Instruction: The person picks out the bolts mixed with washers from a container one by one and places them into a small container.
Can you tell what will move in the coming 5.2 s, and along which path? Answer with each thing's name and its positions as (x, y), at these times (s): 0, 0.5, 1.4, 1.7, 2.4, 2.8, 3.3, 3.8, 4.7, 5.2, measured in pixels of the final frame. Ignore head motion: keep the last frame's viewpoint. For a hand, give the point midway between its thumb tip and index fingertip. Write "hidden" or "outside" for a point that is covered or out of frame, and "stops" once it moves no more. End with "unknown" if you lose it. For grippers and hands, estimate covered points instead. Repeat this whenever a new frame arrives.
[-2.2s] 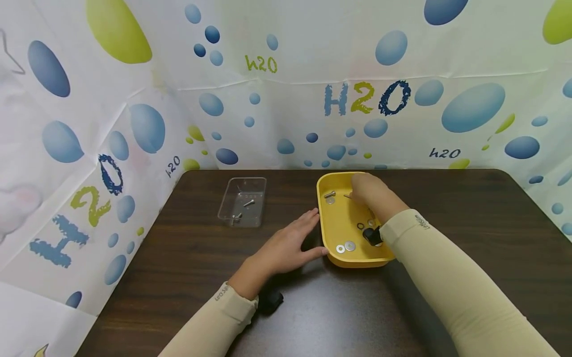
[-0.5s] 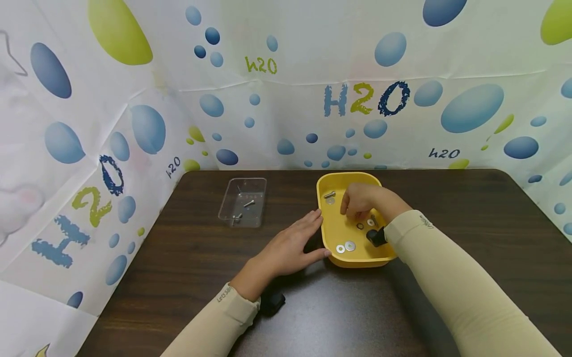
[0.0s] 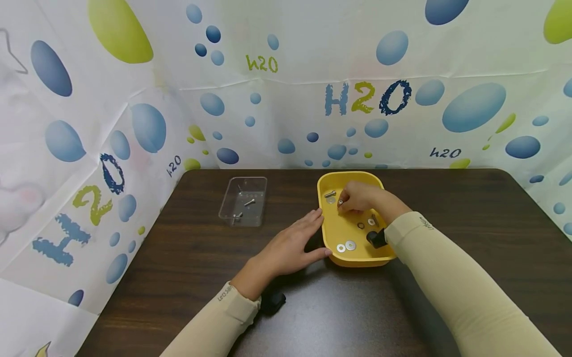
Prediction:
silver hex bolt: (341, 202) (339, 203) (340, 210) (341, 211) (332, 202) (324, 194) (309, 182) (290, 179) (264, 178) (246, 201)
right hand: (333, 211) (333, 210) (333, 213) (335, 215) (327, 207) (317, 197) (302, 186) (283, 184) (257, 182) (240, 203)

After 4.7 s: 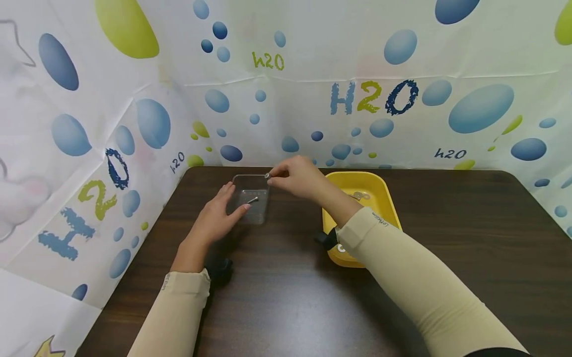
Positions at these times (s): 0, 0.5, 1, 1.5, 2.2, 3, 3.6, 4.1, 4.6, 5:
silver hex bolt: (268, 176) (250, 199) (247, 210) (247, 210) (247, 213) (242, 214) stops
right hand: (261, 179) (244, 201) (242, 215) (243, 212) (246, 214) (245, 213) (251, 202) (281, 182) (320, 176) (340, 192)

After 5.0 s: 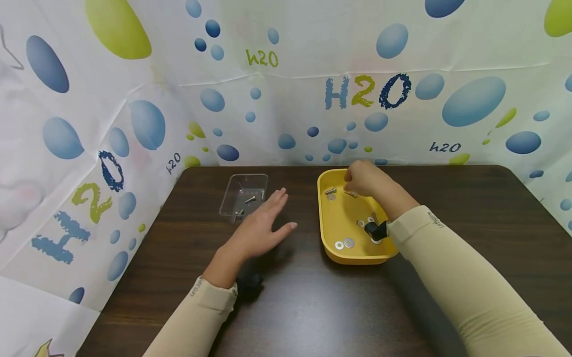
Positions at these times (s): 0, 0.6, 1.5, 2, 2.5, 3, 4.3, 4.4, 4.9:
silver hex bolt: (374, 217) (374, 217) hidden hidden hidden (338, 191) (265, 184) (259, 189) (242, 209)
left hand: (285, 209) (315, 227) stops
right hand: (338, 187) (354, 208) (349, 215) (344, 214) (338, 207) (334, 198) (259, 188) (253, 191) (238, 209)

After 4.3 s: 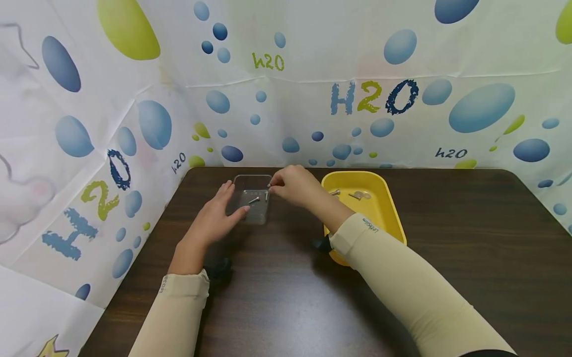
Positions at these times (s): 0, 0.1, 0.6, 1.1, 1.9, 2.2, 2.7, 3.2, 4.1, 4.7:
silver hex bolt: (269, 186) (264, 191) (246, 210) (244, 212) (248, 208) stops
silver hex bolt: (334, 192) (334, 192) (334, 192) (334, 192) (334, 192) (334, 192) (334, 192) (334, 192) (330, 205) (332, 207)
right hand: (263, 189) (257, 193) (242, 210) (241, 213) (243, 207) (255, 195) (309, 173) (331, 190) (322, 209) (322, 204)

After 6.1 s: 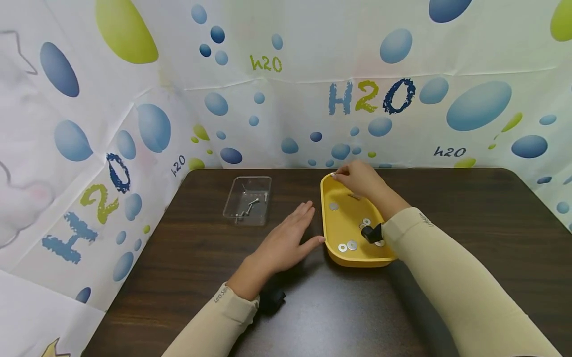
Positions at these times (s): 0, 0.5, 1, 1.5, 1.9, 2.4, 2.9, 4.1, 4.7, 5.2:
silver hex bolt: (333, 175) (301, 162) (260, 181) (249, 208) (248, 212) (249, 206) (248, 193) stops
thin silver bolt: (352, 198) (352, 198) (352, 198) (352, 198) (352, 198) (352, 198) (352, 198) hidden (342, 206) (343, 209)
left hand: (312, 223) (255, 197) (230, 199) (228, 202) (228, 203) (228, 202) (228, 202) (323, 234) (324, 237) unknown
right hand: (327, 177) (294, 166) (254, 185) (242, 210) (243, 213) (244, 214) (249, 202) (345, 199) (340, 207) (341, 211)

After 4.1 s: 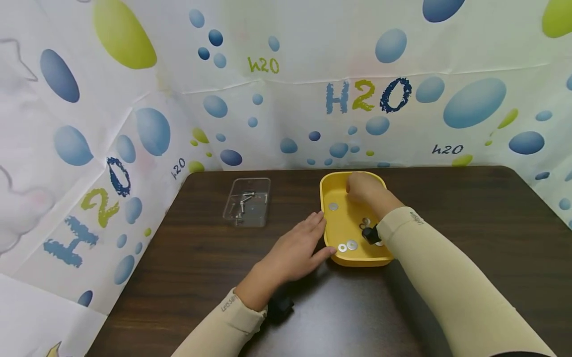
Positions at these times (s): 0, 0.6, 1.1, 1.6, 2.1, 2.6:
thin silver bolt: hidden (342, 205) (344, 208) (325, 178) (278, 175) (250, 205)
right hand: (345, 198) (339, 206) (341, 210) (319, 182) (272, 179) (244, 208)

